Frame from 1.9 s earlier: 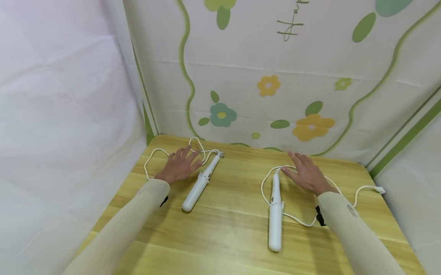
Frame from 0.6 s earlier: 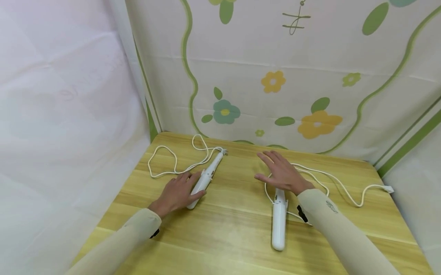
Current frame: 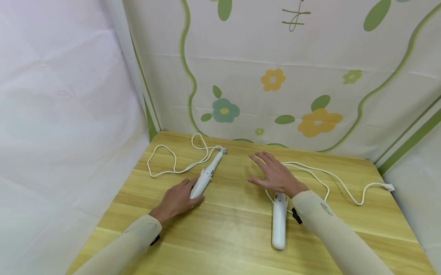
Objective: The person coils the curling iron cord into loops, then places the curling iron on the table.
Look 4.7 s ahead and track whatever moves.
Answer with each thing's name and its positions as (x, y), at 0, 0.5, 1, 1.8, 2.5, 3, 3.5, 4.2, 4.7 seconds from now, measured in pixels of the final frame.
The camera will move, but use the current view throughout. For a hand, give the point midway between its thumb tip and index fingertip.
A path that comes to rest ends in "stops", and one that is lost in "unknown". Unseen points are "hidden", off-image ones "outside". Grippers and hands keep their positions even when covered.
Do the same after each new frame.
white curling iron with cord: (205, 177) (202, 177) (204, 178) (207, 187) (210, 189) (209, 188) (206, 186) (203, 181) (201, 183)
left hand: (199, 189) (190, 186) (188, 185) (191, 190) (192, 193) (192, 191) (189, 190) (185, 185) (183, 188)
right hand: (249, 169) (246, 169) (241, 171) (244, 187) (254, 190) (255, 192) (257, 192) (263, 187) (263, 186)

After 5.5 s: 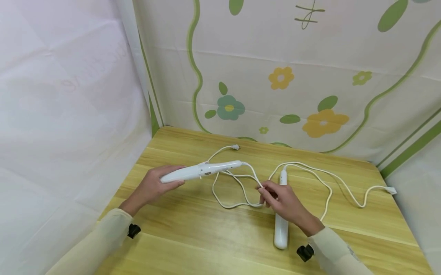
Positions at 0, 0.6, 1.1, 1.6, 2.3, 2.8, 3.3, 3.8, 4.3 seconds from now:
white curling iron with cord: (202, 170) (212, 188) (216, 199) (220, 181) (217, 170) (220, 185) (217, 197) (220, 181) (218, 174)
left hand: (184, 177) (193, 192) (196, 198) (199, 185) (197, 179) (199, 188) (196, 197) (200, 184) (197, 180)
right hand: (258, 193) (251, 200) (254, 194) (254, 194) (257, 190) (259, 189) (255, 189) (253, 194) (257, 196)

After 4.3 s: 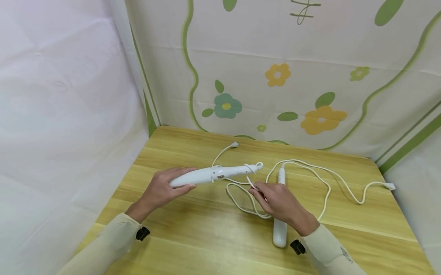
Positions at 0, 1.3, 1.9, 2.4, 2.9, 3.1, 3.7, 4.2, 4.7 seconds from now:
white curling iron with cord: (215, 173) (210, 195) (210, 180) (208, 171) (206, 164) (208, 171) (211, 198) (210, 189) (211, 174)
left hand: (193, 180) (188, 195) (189, 184) (186, 177) (185, 173) (188, 178) (189, 198) (187, 191) (190, 181)
right hand: (254, 196) (250, 180) (243, 195) (246, 193) (247, 188) (248, 185) (245, 190) (243, 194) (244, 195)

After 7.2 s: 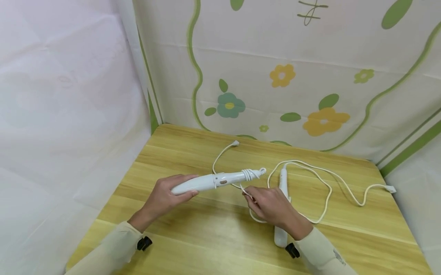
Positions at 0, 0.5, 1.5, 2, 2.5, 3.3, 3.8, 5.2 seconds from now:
white curling iron with cord: (217, 180) (214, 174) (216, 210) (219, 190) (222, 179) (214, 173) (218, 211) (219, 181)
left hand: (196, 187) (192, 183) (196, 209) (196, 192) (200, 186) (196, 182) (197, 209) (199, 186)
right hand: (247, 199) (254, 199) (248, 196) (248, 196) (247, 198) (258, 188) (258, 175) (249, 188)

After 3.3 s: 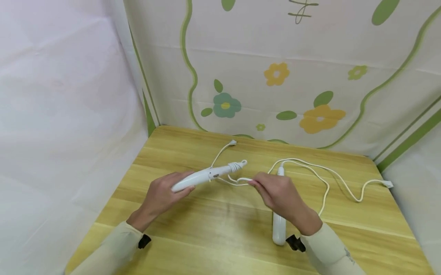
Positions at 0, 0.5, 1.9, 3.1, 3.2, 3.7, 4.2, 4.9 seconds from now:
white curling iron with cord: (210, 173) (215, 211) (215, 181) (205, 189) (204, 186) (215, 181) (224, 173) (218, 166)
left hand: (193, 183) (194, 210) (195, 186) (184, 190) (183, 186) (194, 181) (203, 175) (199, 172)
right hand: (254, 187) (253, 174) (244, 188) (227, 183) (228, 183) (239, 189) (245, 188) (252, 188)

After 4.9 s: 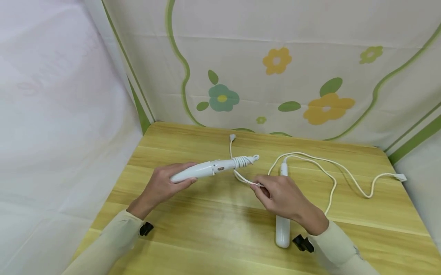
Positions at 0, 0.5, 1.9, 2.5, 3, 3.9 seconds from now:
white curling iron with cord: (214, 167) (221, 188) (223, 176) (218, 168) (220, 172) (221, 202)
left hand: (194, 175) (200, 190) (199, 180) (197, 176) (199, 178) (196, 199)
right hand: (254, 191) (254, 178) (246, 193) (248, 192) (249, 187) (241, 191)

